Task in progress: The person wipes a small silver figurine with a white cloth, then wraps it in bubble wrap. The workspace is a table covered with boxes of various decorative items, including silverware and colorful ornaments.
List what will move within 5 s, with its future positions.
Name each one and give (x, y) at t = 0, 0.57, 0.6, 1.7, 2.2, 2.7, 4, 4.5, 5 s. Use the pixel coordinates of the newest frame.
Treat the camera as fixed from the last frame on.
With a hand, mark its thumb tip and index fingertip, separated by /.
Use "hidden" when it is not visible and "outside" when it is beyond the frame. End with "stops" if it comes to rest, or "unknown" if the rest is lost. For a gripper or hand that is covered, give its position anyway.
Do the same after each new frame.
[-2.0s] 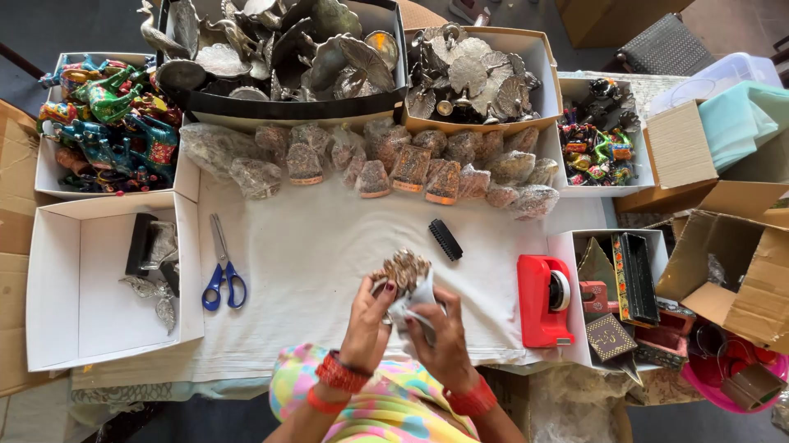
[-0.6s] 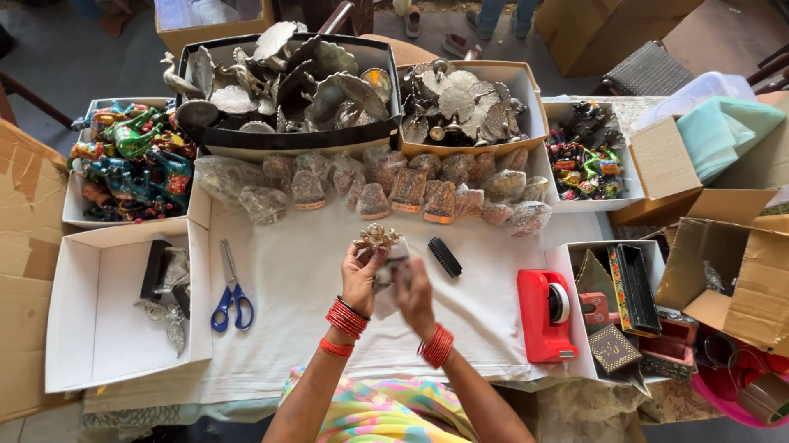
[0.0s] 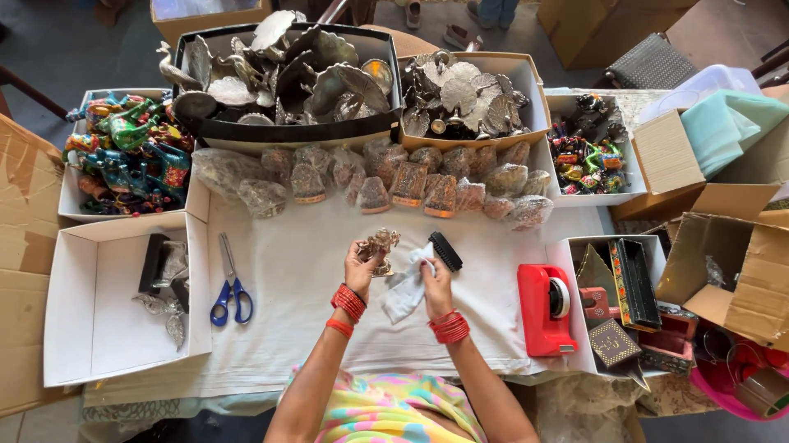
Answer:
small silver figurine: (378, 250) (377, 260) (377, 261) (383, 266) (374, 255) (374, 259) (366, 252) (370, 259) (377, 271)
white wiping cloth: (408, 283) (417, 263) (413, 264) (390, 276) (389, 270) (384, 266) (380, 267) (417, 279) (386, 273)
left hand: (382, 250)/(373, 243) (380, 260)/(363, 254) (378, 261)/(361, 254) (380, 265)/(373, 240) (375, 261)/(368, 237) (373, 260)/(366, 234) (363, 268)/(371, 234) (366, 261)/(362, 249) (371, 270)/(379, 264)
right hand: (422, 263)/(419, 258) (422, 261)/(426, 249) (419, 261)/(422, 249) (392, 293)/(385, 273) (390, 284)/(385, 263) (384, 283)/(380, 257) (380, 283)/(370, 272) (431, 276)/(427, 261) (387, 288)/(380, 260)

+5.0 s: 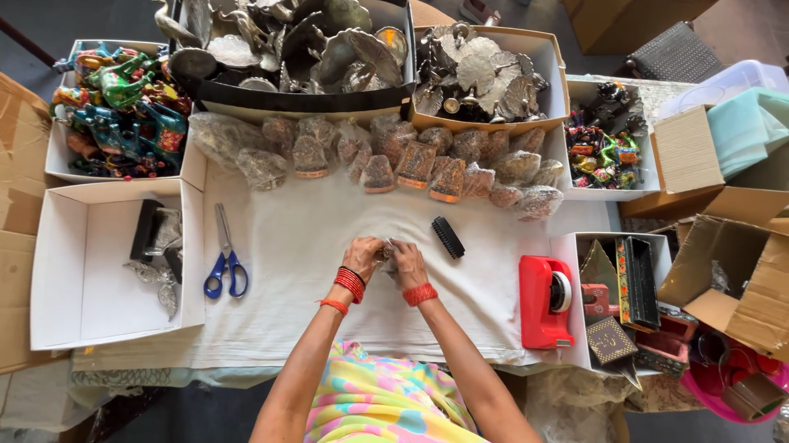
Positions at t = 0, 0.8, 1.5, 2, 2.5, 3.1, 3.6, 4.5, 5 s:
small silver figurine: (382, 253) (377, 248) (373, 243) (379, 255) (355, 257) (374, 236) (370, 226) (367, 239) (366, 234)
white wiping cloth: (391, 256) (393, 234) (392, 253) (395, 240) (376, 279) (391, 250) (388, 245) (410, 244) (378, 231)
left hand: (376, 252)/(384, 246) (361, 244)/(369, 237) (360, 243)/(369, 235) (370, 250)/(376, 242) (354, 252)/(347, 227) (376, 230)/(370, 224) (373, 224)/(364, 219) (363, 235)/(354, 233) (369, 232)/(363, 225)
right hand: (391, 271)/(385, 243) (397, 253)/(386, 230) (398, 266)/(383, 248) (393, 252)/(385, 238) (382, 290)/(371, 266) (401, 255)/(393, 238) (393, 255)/(388, 238) (424, 243)/(417, 219) (386, 239)/(381, 220)

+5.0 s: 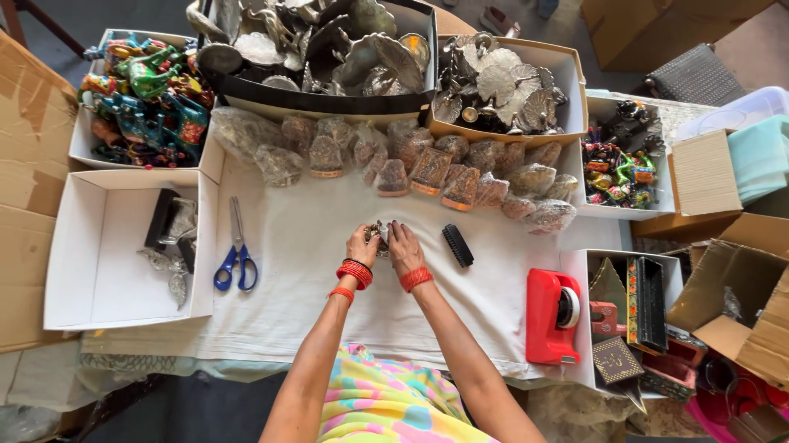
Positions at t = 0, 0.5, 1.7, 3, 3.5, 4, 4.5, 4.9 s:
small silver figurine: (375, 236) (374, 234) (378, 234) (370, 248) (383, 242) (380, 242) (381, 243) (375, 259)
white wiping cloth: (387, 234) (388, 243) (401, 251) (376, 251) (376, 246) (369, 255) (368, 257) (382, 240)
left hand: (378, 235)/(372, 227) (375, 232)/(368, 227) (375, 232)/(367, 228) (353, 236)/(363, 237) (352, 242)/(369, 241) (347, 244)/(369, 242) (346, 243)/(368, 238) (350, 249)/(377, 243)
right hand: (394, 242)/(391, 223) (394, 255)/(391, 232) (398, 265)/(387, 244) (383, 250)/(374, 228) (380, 260)/(370, 242) (375, 273)/(363, 255) (374, 273)/(363, 256) (390, 252)/(381, 234)

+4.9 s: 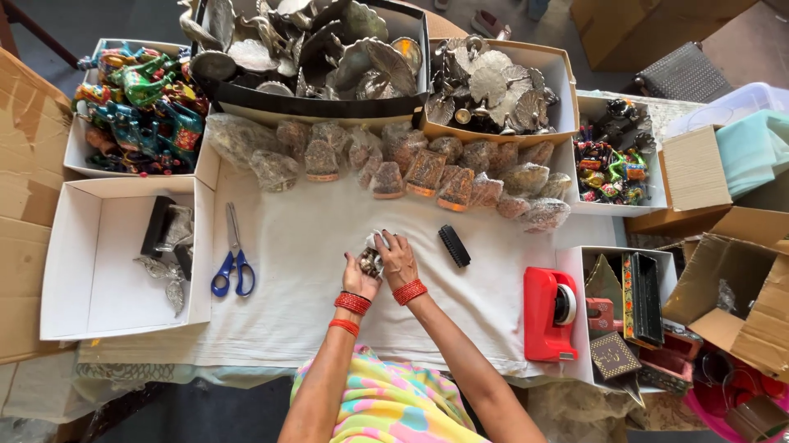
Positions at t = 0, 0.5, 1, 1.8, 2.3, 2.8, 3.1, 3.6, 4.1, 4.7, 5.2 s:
small silver figurine: (371, 261) (375, 263) (380, 253) (396, 252) (369, 251) (369, 252) (368, 253) (386, 261) (382, 258) (356, 247) (353, 241)
white wiping cloth: (377, 241) (384, 243) (392, 286) (405, 238) (387, 265) (389, 267) (383, 277) (402, 266) (400, 267) (384, 266) (381, 249)
left hand: (346, 251)/(372, 244) (347, 250)/(376, 247) (346, 246)/(375, 243) (377, 238)/(380, 237) (355, 232)/(365, 236) (357, 233)/(367, 238) (356, 233)/(366, 240) (381, 253)/(390, 249) (387, 267)/(395, 252) (346, 247)/(354, 250) (346, 242)/(351, 244)
right hand: (386, 254)/(376, 236) (392, 252)/(383, 234) (406, 287)/(384, 272) (414, 254)/(400, 232) (399, 276)/(387, 254) (395, 272)/(388, 253) (395, 272)/(385, 256) (410, 258)/(411, 251) (411, 259)/(412, 240) (394, 264)/(390, 245) (383, 261)/(375, 248)

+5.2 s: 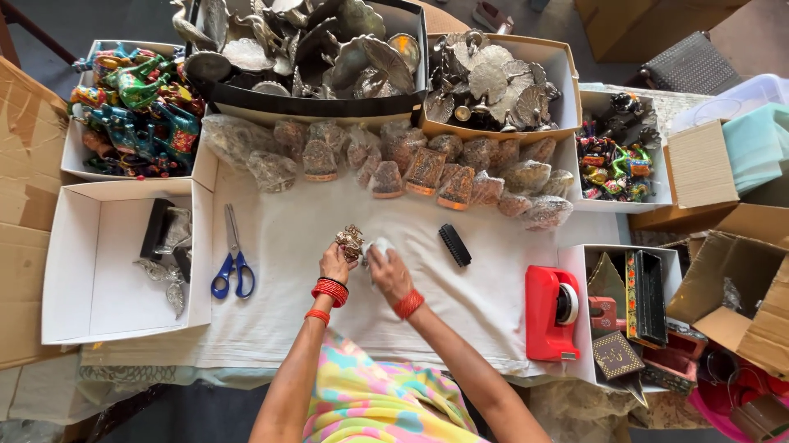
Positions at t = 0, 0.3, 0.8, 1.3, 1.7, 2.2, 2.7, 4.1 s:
small silver figurine: (350, 242) (356, 245) (357, 248) (364, 243) (371, 236) (375, 236) stops
white wiping cloth: (377, 251) (379, 251) (377, 265) (380, 270) (381, 284) (378, 274) (372, 265) (396, 251)
left hand: (342, 244)/(348, 246) (347, 245)/(352, 244) (347, 244)/(349, 247) (366, 253)/(357, 242) (369, 247)/(366, 239) (337, 243)/(372, 235) (330, 244)/(363, 232) (329, 236)/(364, 226)
right hand: (380, 263)/(371, 250) (378, 261)/(371, 247) (385, 278)/(371, 263) (394, 268)/(380, 253) (395, 276)/(379, 257) (388, 285)/(370, 269) (380, 284)/(364, 266) (404, 269)/(390, 254)

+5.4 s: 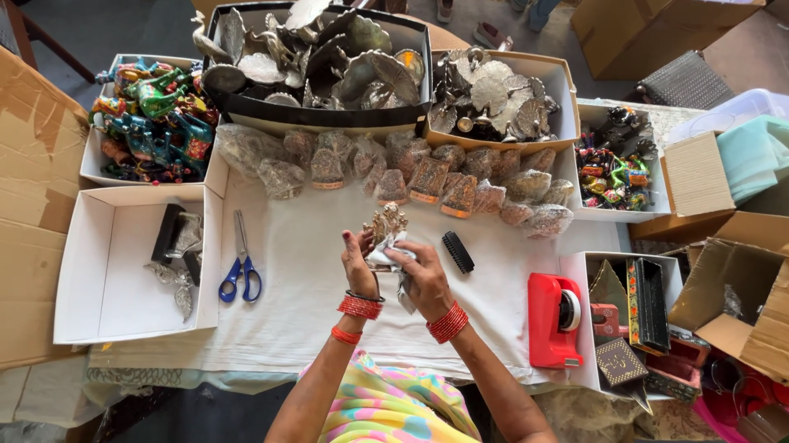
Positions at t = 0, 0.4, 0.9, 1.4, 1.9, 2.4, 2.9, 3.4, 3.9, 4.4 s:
small silver figurine: (387, 230) (386, 240) (387, 239) (386, 240) (382, 256) (393, 237) (381, 260) (389, 257) (389, 252) (393, 258)
white wiping cloth: (392, 257) (397, 255) (384, 272) (384, 276) (398, 231) (389, 248) (393, 239) (407, 228) (394, 246) (412, 234)
left hand: (342, 235)/(374, 230) (344, 240)/(374, 239) (337, 245)/(374, 241) (334, 249)/(373, 244) (343, 243)/(381, 243) (346, 242)/(383, 245) (346, 240)/(385, 247) (348, 241)/(388, 246) (349, 238)/(383, 251) (352, 239)/(390, 246)
right hand: (407, 262)/(392, 250) (414, 264)/(402, 243) (398, 279)/(385, 262) (403, 283)/(389, 262) (403, 247)/(395, 235) (397, 259)/(383, 250) (396, 255)/(386, 249) (410, 244)/(404, 228) (395, 260)/(386, 254) (412, 246)/(404, 237)

